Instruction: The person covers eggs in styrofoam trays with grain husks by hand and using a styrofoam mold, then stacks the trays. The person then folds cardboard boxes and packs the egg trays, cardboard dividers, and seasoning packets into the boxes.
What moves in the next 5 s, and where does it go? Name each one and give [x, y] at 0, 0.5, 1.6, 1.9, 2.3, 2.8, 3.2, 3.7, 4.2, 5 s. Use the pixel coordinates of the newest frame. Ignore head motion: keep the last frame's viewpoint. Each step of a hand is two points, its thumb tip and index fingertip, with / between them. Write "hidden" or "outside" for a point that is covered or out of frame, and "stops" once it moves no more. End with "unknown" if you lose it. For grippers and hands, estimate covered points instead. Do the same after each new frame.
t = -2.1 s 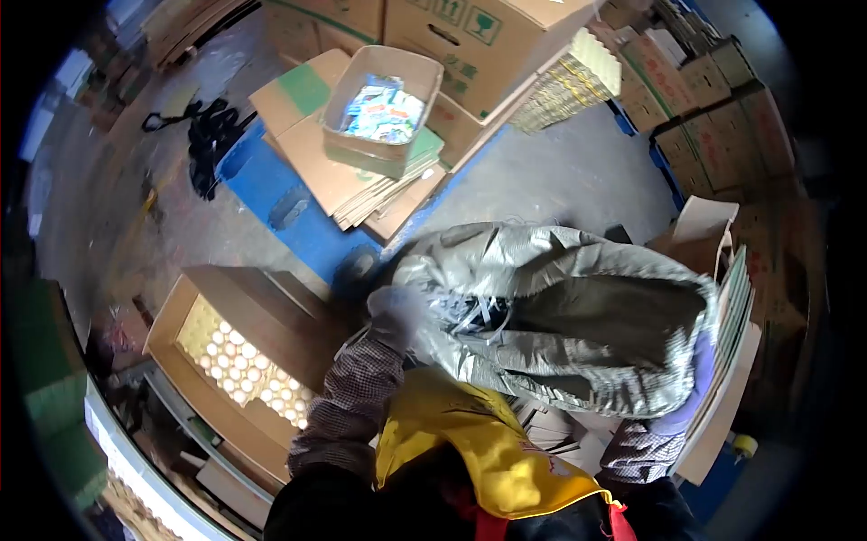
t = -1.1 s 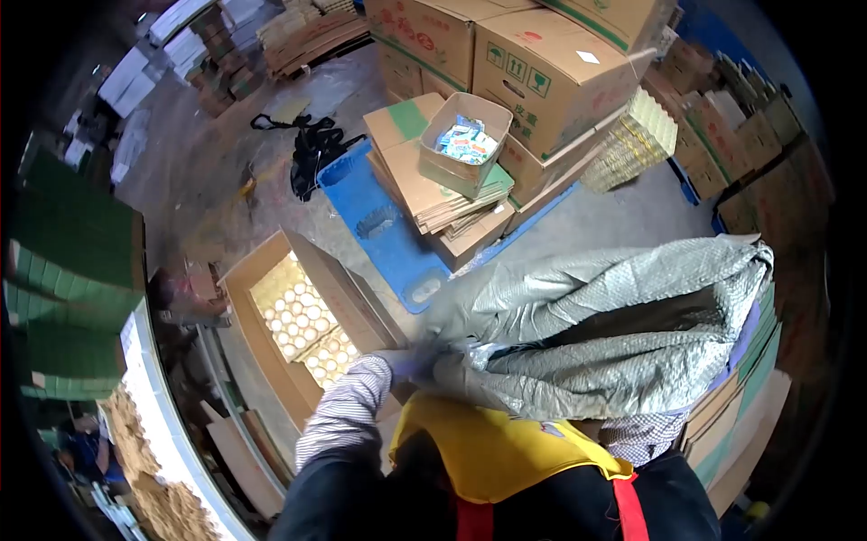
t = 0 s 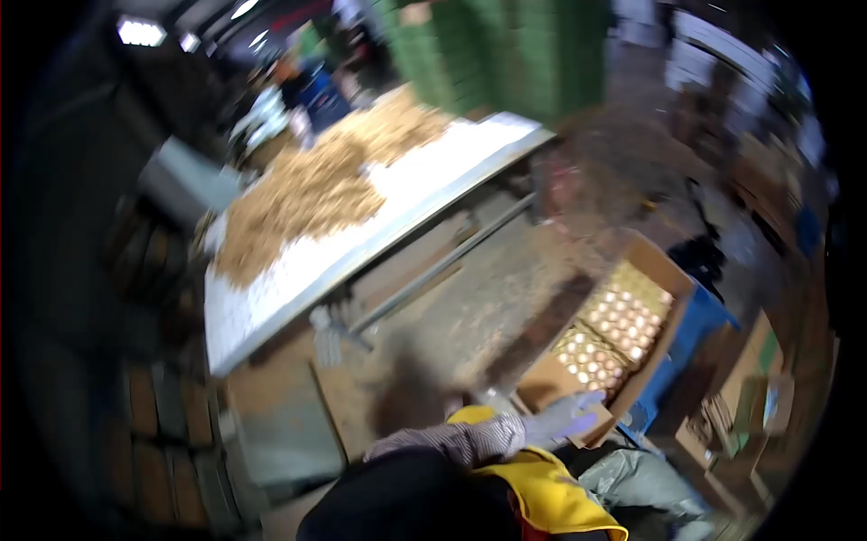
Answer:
white styrofoam mold with holes: hidden [328, 346] [328, 346] [328, 346] [308, 365] [249, 285] [281, 234] stops
pile of grain husks: [312, 187] [312, 187] [312, 187] [312, 187] [312, 187] [312, 187] [312, 187] [339, 186] [339, 197] [344, 174]
left hand: [593, 418]/[599, 399] [346, 352]/[346, 353] [331, 369]/[331, 369] [340, 368]/[339, 368] [319, 370]/[316, 377] [257, 284]/[250, 292] [295, 239]/[287, 235] [313, 162]/[298, 172] [299, 177]/[289, 198] [343, 130]/[313, 142]
right hand: [687, 493]/[699, 492] [428, 256]/[430, 231] [261, 304]/[251, 301] [264, 310]/[254, 311] [262, 308]/[253, 305] [280, 273]/[269, 265] [346, 230]/[342, 212] [404, 134]/[414, 125] [391, 126]/[396, 124] [365, 99]/[370, 110]

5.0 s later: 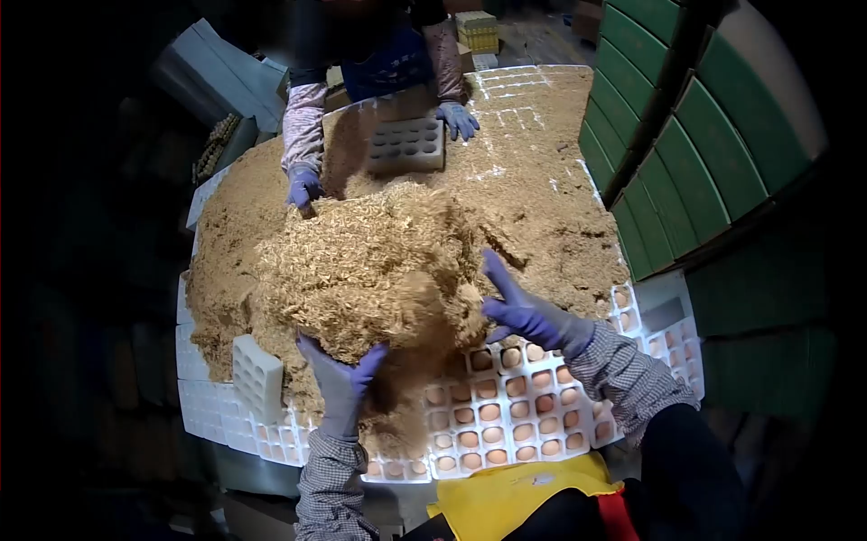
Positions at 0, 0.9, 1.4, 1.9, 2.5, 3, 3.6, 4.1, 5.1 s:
pile of grain husks: [386, 277] [383, 272] [413, 260] [433, 261] [448, 272] [457, 286] [459, 274] [425, 277] [431, 290]
left hand: [379, 348]/[298, 326] [408, 315]/[368, 302] [485, 314]/[437, 292] [554, 282]/[534, 253] [544, 325]/[513, 305] [579, 388]/[564, 348] [607, 380]/[598, 345] [585, 363]/[575, 352] [549, 328]/[511, 306]
right hand: [487, 302]/[491, 254] [478, 282]/[489, 225] [524, 301]/[532, 263] [577, 291]/[581, 264] [579, 352]/[580, 315] [591, 373]/[604, 340] [581, 378]/[582, 353] [587, 368]/[579, 359] [575, 287]/[583, 265]

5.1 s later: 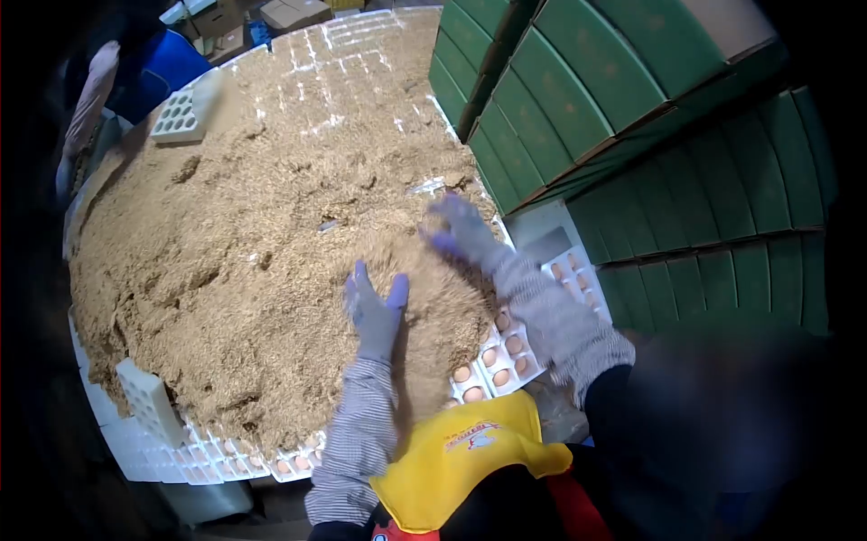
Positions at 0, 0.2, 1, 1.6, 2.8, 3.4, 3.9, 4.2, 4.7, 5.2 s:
white styrofoam mold with holes: [149, 402] [149, 402] [149, 402] [149, 402] [149, 402] [149, 402] [149, 402] [149, 402] [148, 399] [134, 414]
pile of grain husks: [278, 264] [282, 257] [291, 262] [305, 259] [320, 267] [316, 274] [325, 283] [332, 276] [307, 280] [307, 280]
left hand: [402, 283]/[356, 265] [361, 228]/[324, 204] [476, 313]/[434, 279] [513, 360]/[491, 331] [605, 296]/[596, 272] [585, 328]/[572, 296] [591, 338]/[591, 309] [532, 381]/[534, 355] [191, 441]/[169, 440] [170, 464]/[147, 450]
right hand: [426, 232]/[435, 207] [414, 170]/[426, 150] [488, 315]/[486, 284] [511, 371]/[510, 338] [599, 294]/[603, 279] [583, 314]/[593, 283] [589, 327]/[598, 305] [540, 354]/[553, 330] [396, 373]/[410, 341] [369, 446]/[355, 426]

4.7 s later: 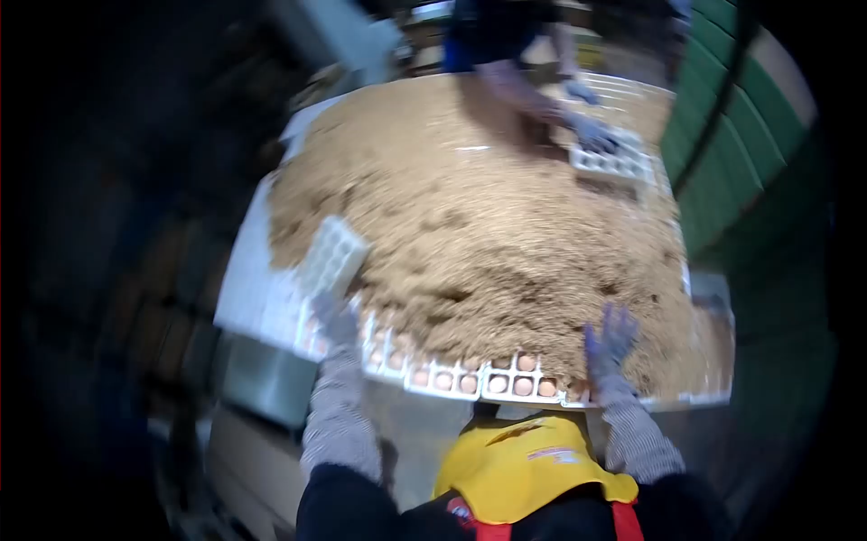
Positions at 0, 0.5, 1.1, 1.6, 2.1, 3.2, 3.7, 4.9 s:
white styrofoam mold with holes: [332, 260] [326, 254] [737, 366] [696, 315] [609, 229] [613, 300] [651, 361] [546, 290]
pile of grain husks: [481, 237] [481, 237] [481, 237] [531, 236] [479, 230] [500, 268] [506, 282] [418, 266]
left hand: [353, 309]/[332, 295] [334, 298]/[318, 278] [661, 420]/[681, 402] [631, 380]/[643, 365] [540, 295]/[546, 278] [530, 321]/[502, 303] [609, 377]/[614, 354] [459, 362]/[458, 342]
right hand: [588, 327]/[609, 306] [557, 355]/[564, 326] [718, 362]/[731, 353] [670, 338]/[686, 308] [579, 245]/[585, 224] [599, 330]/[597, 309] [621, 376]/[627, 355] [520, 297]/[528, 278]

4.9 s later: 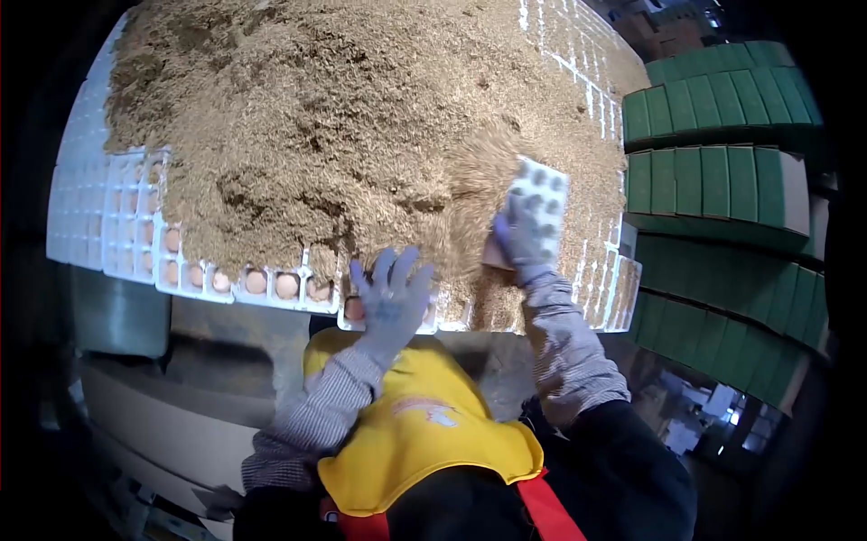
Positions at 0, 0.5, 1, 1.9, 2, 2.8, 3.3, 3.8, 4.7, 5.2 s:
white styrofoam mold with holes: [532, 214] [579, 265] [481, 248] [489, 172] [438, 155] [470, 250] [513, 229] [566, 135] [630, 186] [526, 49]
pile of grain husks: [345, 142] [357, 154] [405, 174] [275, 93] [246, 83] [202, 127] [310, 118] [363, 71] [423, 57] [347, 72]
left hand: [431, 297]/[433, 272] [449, 249]/[425, 211] [383, 279]/[359, 242] [358, 232]/[371, 211] [304, 204]/[318, 188] [272, 231]/[264, 193] [348, 256]/[327, 221] [276, 238]/[250, 197] [345, 206]/[314, 170] [344, 221]/[319, 186]
right hand: [499, 213]/[510, 193] [554, 267]/[571, 250] [454, 277]/[464, 250] [450, 179]/[466, 163] [391, 154]/[408, 136] [432, 243]/[463, 226] [467, 245]/[479, 218] [543, 128]/[551, 116] [607, 175]/[624, 163] [492, 55]/[497, 37]

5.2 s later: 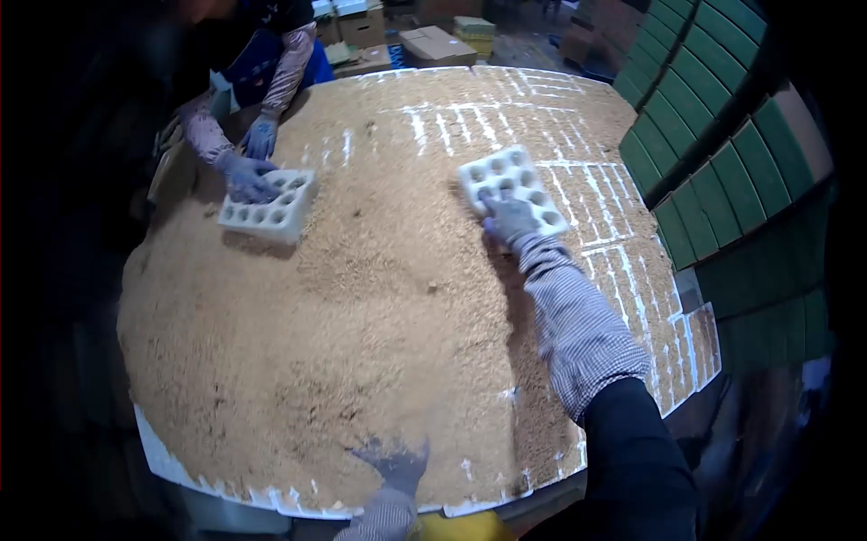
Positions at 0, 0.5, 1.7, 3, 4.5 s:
white styrofoam mold with holes: [511, 196] [507, 344] [402, 419] [161, 427] [135, 430]
pile of grain husks: [366, 311] [320, 402] [225, 405] [146, 393] [130, 373]
left hand: [422, 437]/[389, 420] [383, 435]/[336, 416] [281, 486]/[272, 470] [132, 439]/[126, 431] [143, 430]/[117, 401]
right hand: [484, 225]/[479, 198] [491, 363]/[478, 340] [380, 431]/[385, 404] [157, 435]/[153, 417] [136, 443]/[130, 426]

